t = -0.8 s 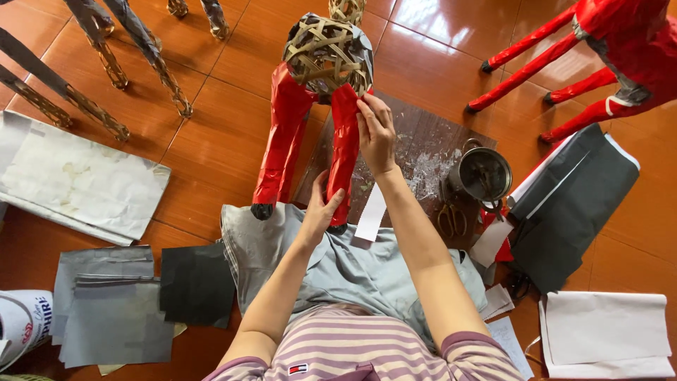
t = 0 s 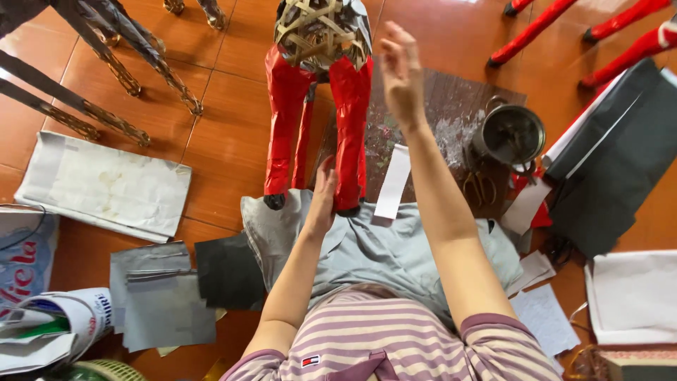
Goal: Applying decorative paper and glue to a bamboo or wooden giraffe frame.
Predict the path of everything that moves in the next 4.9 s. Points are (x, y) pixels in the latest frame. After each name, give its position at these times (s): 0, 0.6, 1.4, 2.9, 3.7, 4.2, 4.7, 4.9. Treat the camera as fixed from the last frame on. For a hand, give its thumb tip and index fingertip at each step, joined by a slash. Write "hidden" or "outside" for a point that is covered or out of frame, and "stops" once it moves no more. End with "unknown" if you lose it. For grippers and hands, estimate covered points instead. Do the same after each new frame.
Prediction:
paper strip, red with white back: (394, 182) (390, 189) (378, 192) (386, 191) (383, 190) (409, 174) (318, 68) (318, 73)
thin glue brush stick: hidden (476, 164) (496, 152) (406, 242) (481, 150) hidden hidden hidden
left hand: (333, 170)/(334, 157) (376, 225)/(368, 217) (372, 218)/(375, 217) (376, 212)/(385, 212) (375, 226)/(380, 220) (372, 179)/(372, 171) (235, 55)/(254, 67) (245, 53)/(259, 70)
right hand: (375, 58)/(378, 34) (484, 174)/(483, 171) (509, 183)/(505, 173) (425, 267)/(422, 260) (480, 189)/(482, 174) (417, 186)/(414, 175) (377, 58)/(369, 68) (374, 64)/(364, 76)

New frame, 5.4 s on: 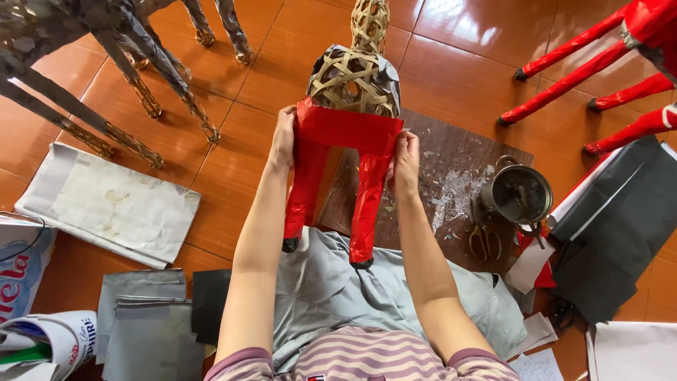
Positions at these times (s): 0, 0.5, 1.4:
paper strip, red with white back: (349, 128) (343, 130) (396, 83)
left hand: (291, 105)/(300, 107) (291, 104)/(313, 110) (277, 200)/(274, 197)
right hand: (405, 134)/(395, 134) (398, 135)/(376, 128) (411, 217)/(419, 201)

